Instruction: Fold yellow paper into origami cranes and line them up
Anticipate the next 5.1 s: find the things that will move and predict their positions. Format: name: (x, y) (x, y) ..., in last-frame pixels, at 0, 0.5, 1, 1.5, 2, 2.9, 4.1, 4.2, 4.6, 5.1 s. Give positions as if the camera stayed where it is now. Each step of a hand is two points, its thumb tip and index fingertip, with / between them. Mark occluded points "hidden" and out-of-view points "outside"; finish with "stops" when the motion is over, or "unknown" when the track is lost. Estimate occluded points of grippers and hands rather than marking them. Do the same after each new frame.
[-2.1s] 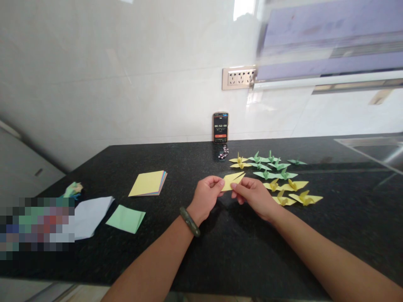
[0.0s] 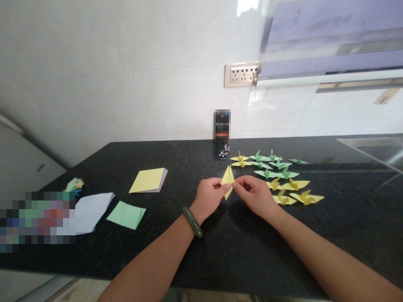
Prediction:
left hand: (232, 184)/(232, 187) (231, 187)/(230, 199) (229, 185)/(229, 192) (229, 185)/(229, 191) (231, 186)/(231, 189) (233, 185)/(231, 192) (229, 182)/(232, 185) (228, 182)/(230, 184) (236, 188)/(232, 187) (232, 183)/(223, 172)
right hand: (233, 184)/(233, 189) (235, 186)/(238, 193) (234, 184)/(234, 188) (233, 184)/(232, 186) (233, 184)/(232, 187) (230, 184)/(233, 186) (229, 187)/(233, 193) (229, 190)/(231, 191) (234, 181)/(242, 187) (232, 184)/(235, 189)

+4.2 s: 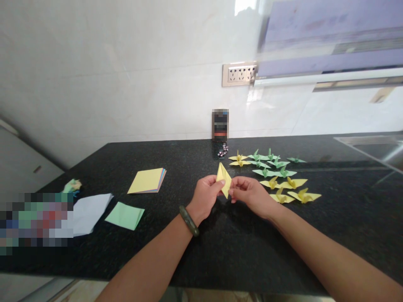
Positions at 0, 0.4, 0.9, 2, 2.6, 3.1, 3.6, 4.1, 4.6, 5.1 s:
left hand: (226, 181)/(228, 184) (234, 187)/(230, 186) (230, 182)/(221, 172) (226, 177)/(227, 183) (228, 181)/(228, 183) (229, 185)/(229, 191) (225, 182)/(228, 186) (227, 184)/(229, 189) (228, 186)/(230, 191) (226, 182)/(227, 188)
right hand: (227, 189)/(229, 191) (233, 180)/(240, 186) (231, 183)/(233, 188) (231, 182)/(231, 188) (232, 184)/(231, 186) (233, 185)/(237, 191) (232, 183)/(229, 188) (230, 182)/(230, 186) (231, 183)/(230, 187) (230, 184)/(227, 186)

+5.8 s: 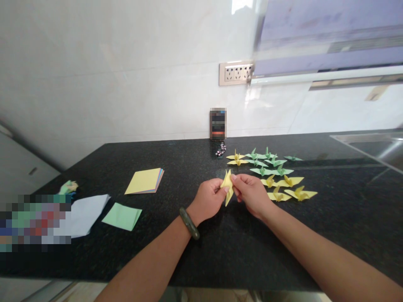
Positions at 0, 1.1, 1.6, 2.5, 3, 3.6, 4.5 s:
partly folded yellow origami paper: (227, 185) (222, 179) (222, 182) (225, 183) (222, 182) (224, 184) (219, 182)
left hand: (230, 188)/(230, 194) (226, 180)/(228, 183) (221, 179)/(225, 180) (229, 182)/(229, 183) (227, 180)/(227, 183) (227, 183)/(229, 184) (222, 180)/(224, 184)
right hand: (232, 176)/(237, 191) (225, 185)/(227, 189) (232, 183)/(225, 171) (230, 182)/(226, 182) (231, 183)/(225, 182) (230, 183)/(230, 187) (228, 188)/(220, 186)

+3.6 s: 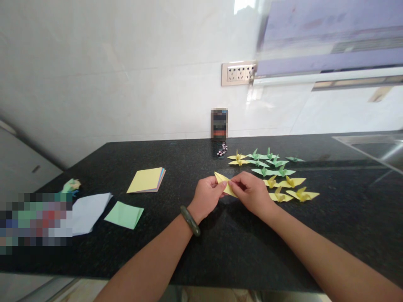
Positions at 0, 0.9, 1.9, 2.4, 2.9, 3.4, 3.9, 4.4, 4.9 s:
partly folded yellow origami paper: (225, 184) (220, 182) (223, 184) (225, 184) (224, 184) (220, 180) (215, 179) (217, 180) (222, 185)
left hand: (228, 183)/(230, 184) (224, 180)/(225, 184) (225, 180)/(228, 186) (229, 184)/(230, 185) (227, 186)/(227, 189) (225, 181)/(226, 182) (224, 178)/(223, 182) (216, 171)/(220, 182) (227, 179)/(225, 184)
right hand: (232, 183)/(232, 187) (229, 188)/(221, 186) (232, 184)/(227, 188) (233, 181)/(229, 185) (231, 184)/(230, 189) (229, 188)/(223, 187) (226, 195)/(220, 185) (226, 197)/(219, 184) (228, 183)/(232, 190)

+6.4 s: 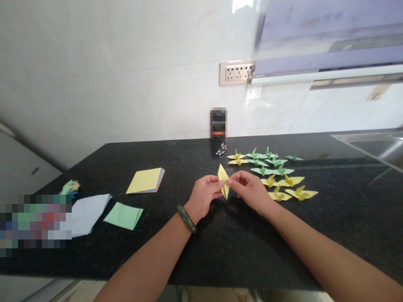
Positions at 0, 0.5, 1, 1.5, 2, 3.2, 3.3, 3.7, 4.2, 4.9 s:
left hand: (227, 182)/(223, 183) (229, 182)/(230, 187) (228, 184)/(230, 190) (226, 183)/(229, 187) (227, 184)/(228, 191) (223, 181)/(225, 189) (223, 181)/(225, 189) (221, 180)/(223, 185) (227, 185)/(227, 192) (227, 184)/(228, 191)
right hand: (228, 181)/(231, 182) (230, 181)/(231, 185) (231, 182)/(231, 189) (229, 184)/(225, 185) (231, 180)/(229, 183) (226, 187)/(219, 182) (227, 187)/(219, 182) (228, 186)/(218, 182) (226, 182)/(227, 184) (228, 178)/(232, 190)

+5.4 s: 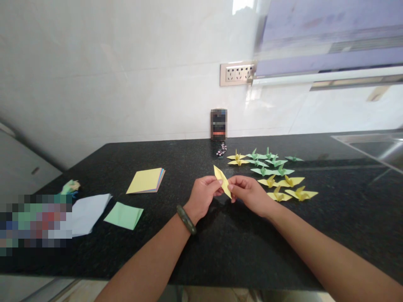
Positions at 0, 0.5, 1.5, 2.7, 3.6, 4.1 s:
partly folded yellow origami paper: (223, 182) (225, 187) (234, 197) (222, 182) (216, 179) (226, 179)
left hand: (225, 181)/(225, 187) (231, 186)/(227, 193) (239, 197)/(237, 206) (226, 180)/(223, 188) (219, 174)/(218, 183) (228, 182)/(224, 182)
right hand: (226, 186)/(227, 191) (226, 186)/(228, 186) (231, 177)/(236, 192) (222, 191)/(229, 201) (225, 185)/(238, 197) (229, 180)/(230, 185)

